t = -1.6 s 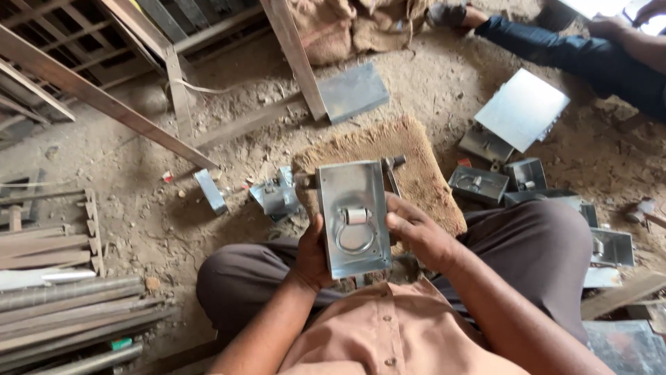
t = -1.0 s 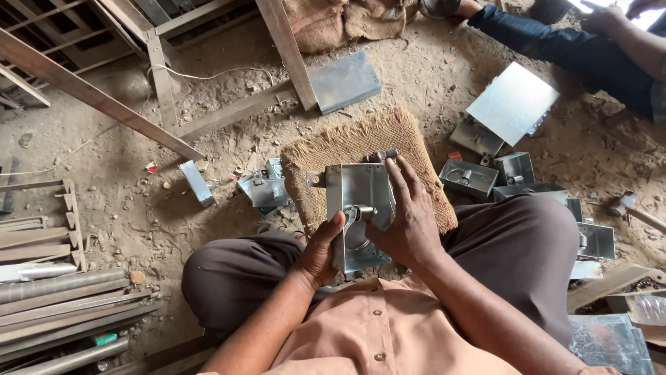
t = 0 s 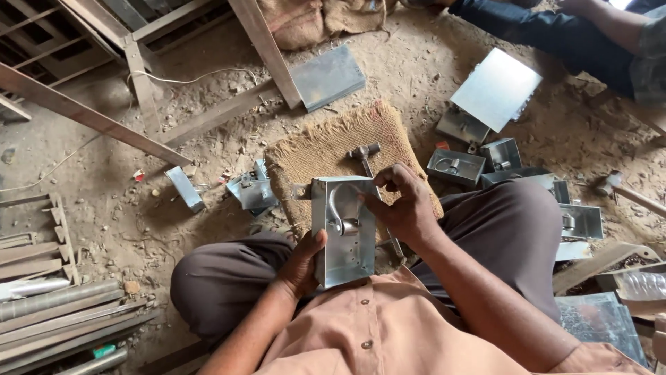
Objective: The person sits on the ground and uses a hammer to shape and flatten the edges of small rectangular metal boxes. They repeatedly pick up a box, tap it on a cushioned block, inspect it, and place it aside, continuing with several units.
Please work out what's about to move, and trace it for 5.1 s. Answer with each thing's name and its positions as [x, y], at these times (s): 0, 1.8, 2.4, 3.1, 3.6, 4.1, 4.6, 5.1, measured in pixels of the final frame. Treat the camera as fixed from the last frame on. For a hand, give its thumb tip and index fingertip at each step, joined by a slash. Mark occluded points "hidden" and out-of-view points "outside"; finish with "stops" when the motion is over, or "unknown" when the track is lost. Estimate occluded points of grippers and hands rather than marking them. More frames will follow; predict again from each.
galvanized metal box with ring handle: [343, 231] [197, 200] [205, 242] [146, 200] [186, 218] stops
galvanized metal box with ring handle and latch tabs: [579, 222] [579, 222] [579, 222] [579, 222] [579, 222] [579, 222] [556, 212] [556, 221]
left hand: [321, 235]/[347, 225] [175, 201]/[181, 187] [181, 235]/[199, 233] [141, 189]/[169, 184] [332, 210]/[330, 195] [398, 195]/[391, 191] [407, 191]/[402, 188] [404, 193]/[401, 185]
right hand: [365, 197]/[379, 184] [350, 205]/[346, 191] [335, 203]/[341, 199] [332, 200]/[338, 197] [343, 178]/[344, 176] [628, 189]/[621, 192] [538, 218]/[549, 222] [521, 227]/[529, 225]

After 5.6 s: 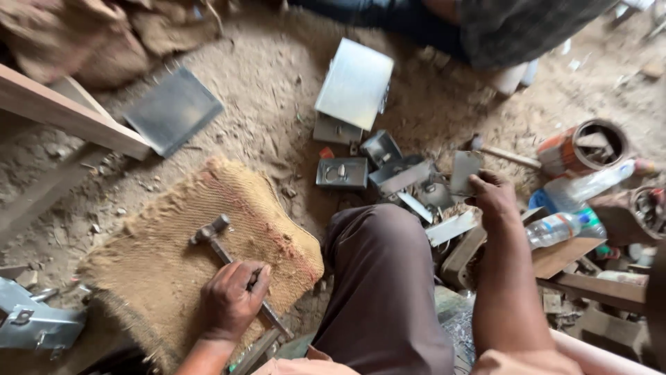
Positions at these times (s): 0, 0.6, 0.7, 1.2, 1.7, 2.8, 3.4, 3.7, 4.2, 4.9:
galvanized metal box with ring handle and latch tabs: [466, 173] [229, 351] [202, 372] [192, 230] [171, 243] [155, 263] [148, 264] [150, 264] [155, 251] [150, 255]
small ball-peen hammer: [231, 266] [231, 266] [231, 266] [278, 236] [282, 235] [241, 253] [237, 253] [235, 253] [253, 271] [253, 271]
left hand: [267, 270]/[259, 269] [215, 327]/[180, 305] [217, 341]/[189, 300] [205, 241]/[191, 204] [225, 253]/[180, 210] [223, 262]/[174, 224] [219, 262]/[163, 220] [218, 259]/[163, 220] [210, 254]/[151, 214] [213, 257]/[151, 212]
right hand: [472, 176]/[471, 172] [287, 341]/[278, 299] [256, 373]/[244, 317] [292, 293]/[297, 266] [300, 263]/[305, 261] [254, 287]/[256, 299] [262, 273]/[264, 285] [247, 290]/[251, 302] [315, 219]/[311, 210] [400, 215]/[417, 187]

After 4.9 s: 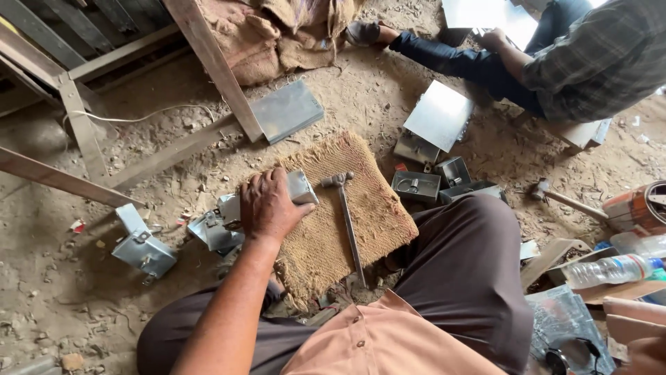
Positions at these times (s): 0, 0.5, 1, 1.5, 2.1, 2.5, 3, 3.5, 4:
galvanized metal box with ring handle and latch tabs: [272, 198] [277, 198] [275, 200] [275, 198] [257, 196] [264, 208] [270, 209] [273, 208] [277, 209]
small ball-peen hammer: [348, 217] [348, 217] [348, 217] [348, 217] [346, 212] [356, 207] [377, 160] [347, 184] [333, 182]
left hand: [315, 209]/[278, 166] [323, 209]/[287, 169] [319, 209]/[287, 173] [320, 212]/[287, 169] [270, 220]/[249, 194] [277, 232]/[258, 203] [286, 235]/[268, 208] [289, 235]/[269, 205] [290, 237]/[264, 200]
right hand: [489, 149]/[495, 139] [469, 173]/[473, 162] [460, 185]/[462, 174] [532, 140]/[532, 122] [345, 242]/[353, 222] [361, 221]/[359, 223] [389, 207]/[381, 175] [367, 216]/[358, 198] [348, 209]/[344, 200]

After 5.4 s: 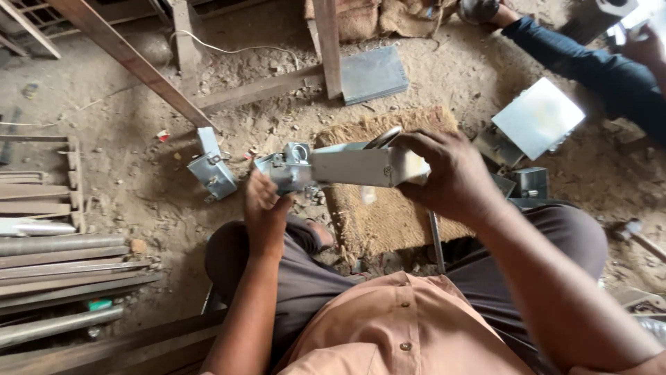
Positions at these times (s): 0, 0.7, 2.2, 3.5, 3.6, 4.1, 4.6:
galvanized metal box with ring handle and latch tabs: [366, 167] [395, 170] [386, 166] [377, 166] [378, 164] [375, 169] [358, 169]
small ball-peen hammer: [434, 227] [434, 227] [407, 184] [486, 120] [471, 128] [449, 147] [473, 116]
left hand: [301, 190]/[275, 163] [388, 197]/[375, 168] [385, 193]/[365, 167] [382, 191]/[366, 168] [382, 191]/[366, 170] [378, 197]/[368, 174] [367, 198]/[355, 175]
right hand: [393, 183]/[388, 147] [464, 159]/[451, 160] [427, 206]/[414, 176] [476, 157]/[477, 121] [468, 161]/[462, 133] [468, 164]/[462, 161] [458, 157]/[461, 124]

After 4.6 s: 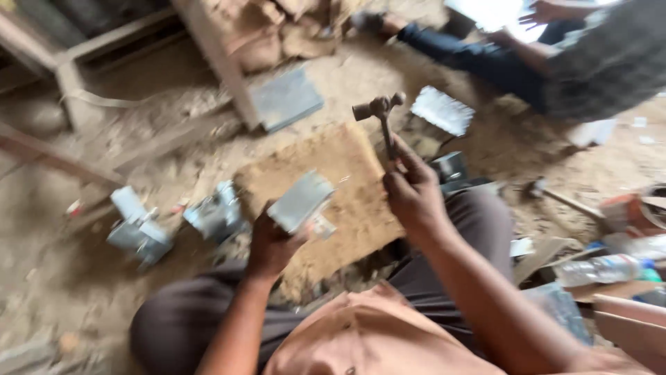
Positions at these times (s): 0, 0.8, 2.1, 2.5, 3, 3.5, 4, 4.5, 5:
galvanized metal box with ring handle and latch tabs: [300, 202] [304, 198] [308, 200] [307, 199] [301, 200] [323, 199] [334, 202] stops
small ball-peen hammer: [388, 138] [353, 191] [356, 191] [355, 190] [365, 203] stops
left hand: [314, 228]/[298, 208] [317, 222]/[300, 201] [320, 224]/[304, 201] [321, 223]/[302, 201] [308, 235]/[303, 196] [329, 230]/[316, 188] [334, 232]/[324, 191] stops
right hand: [386, 175]/[383, 143] [346, 203]/[352, 178] [347, 203]/[356, 179] [347, 204]/[354, 178] [404, 173]/[400, 152] outside outside [458, 154]/[456, 154] [429, 186]/[436, 177]

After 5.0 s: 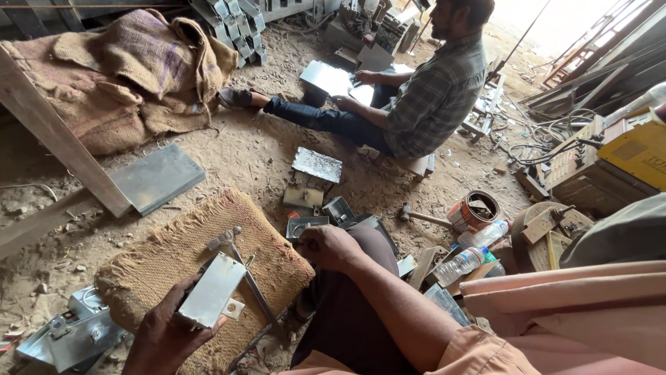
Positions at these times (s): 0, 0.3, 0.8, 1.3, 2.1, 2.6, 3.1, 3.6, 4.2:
galvanized metal box with ring handle and latch tabs: [212, 291] [208, 288] [200, 288] [194, 290] [194, 289] [198, 289] [199, 287] [201, 286] [189, 295]
left hand: [220, 321]/[201, 274] [217, 320]/[195, 277] [216, 318]/[189, 283] [214, 317]/[189, 281] [214, 314]/[191, 284] [216, 315]/[190, 283] [217, 315]/[191, 280] [216, 315]/[178, 276] [161, 285]/[162, 275]
right hand: [306, 240]/[311, 230] [407, 155]/[376, 147] [267, 274]/[263, 254] [259, 284]/[258, 278] [261, 284]/[258, 276] [262, 284]/[259, 277] [265, 282]/[262, 275] [275, 287]/[270, 276] [286, 291]/[285, 282]

